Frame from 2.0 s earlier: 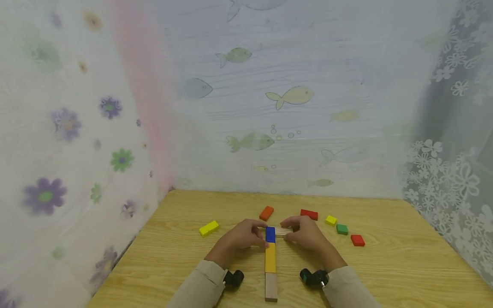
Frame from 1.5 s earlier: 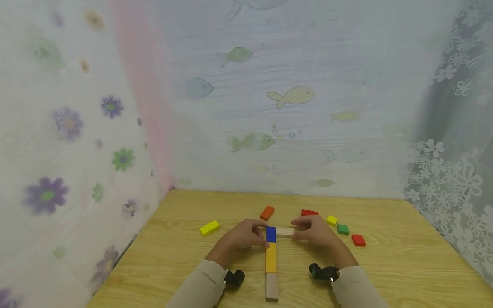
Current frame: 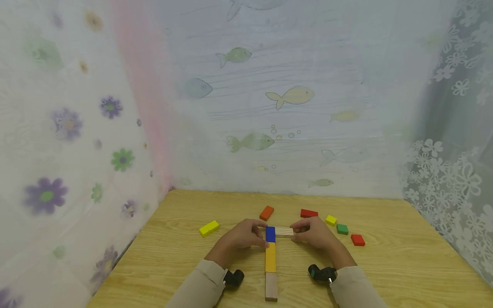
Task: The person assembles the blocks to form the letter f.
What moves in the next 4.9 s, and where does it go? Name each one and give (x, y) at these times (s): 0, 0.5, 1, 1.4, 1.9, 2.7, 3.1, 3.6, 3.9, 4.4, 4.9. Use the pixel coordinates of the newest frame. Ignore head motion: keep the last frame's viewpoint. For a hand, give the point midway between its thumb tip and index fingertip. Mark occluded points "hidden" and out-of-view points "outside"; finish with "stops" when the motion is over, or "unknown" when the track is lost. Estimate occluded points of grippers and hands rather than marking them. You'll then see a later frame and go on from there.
left hand: (267, 235) (267, 236) (266, 233) (256, 230) (233, 226) (201, 228) (199, 232) (200, 233) (200, 233) (202, 233) (205, 231)

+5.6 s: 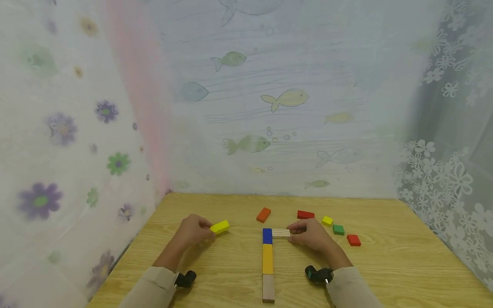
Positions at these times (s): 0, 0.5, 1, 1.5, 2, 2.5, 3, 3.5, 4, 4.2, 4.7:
long yellow block: (220, 228) (226, 227) (233, 226) (241, 226) (247, 228) (252, 231) stops
left hand: (213, 231) (219, 230) (226, 228) (234, 228) (241, 229) (244, 231) stops

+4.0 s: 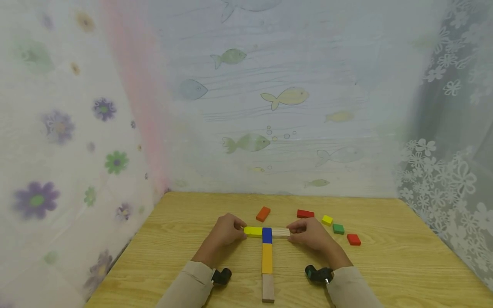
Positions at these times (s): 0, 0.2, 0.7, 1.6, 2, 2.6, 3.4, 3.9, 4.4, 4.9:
right hand: (285, 233) (285, 233) (285, 233) (285, 233) (285, 233) (285, 233) (285, 231) (284, 223) (277, 215) (267, 215)

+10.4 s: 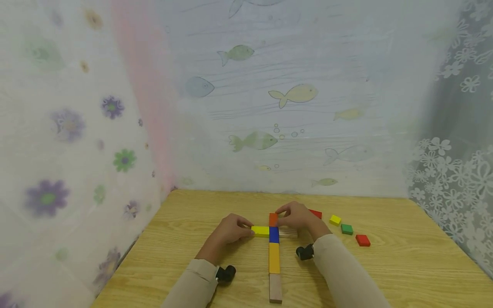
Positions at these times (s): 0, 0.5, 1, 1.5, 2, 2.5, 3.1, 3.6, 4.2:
right hand: (272, 219) (272, 219) (275, 211) (288, 202) (308, 206) (314, 211) stops

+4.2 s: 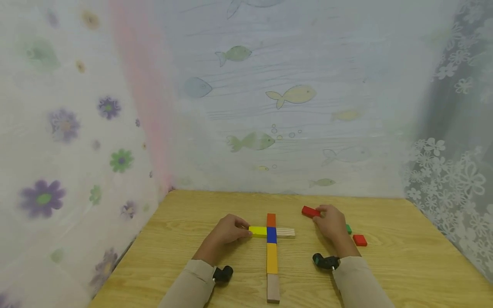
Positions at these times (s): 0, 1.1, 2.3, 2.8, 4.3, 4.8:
long red block: (310, 212) (301, 205) (282, 205) (278, 208) stops
right hand: (313, 213) (304, 205) (285, 205) (281, 208) stops

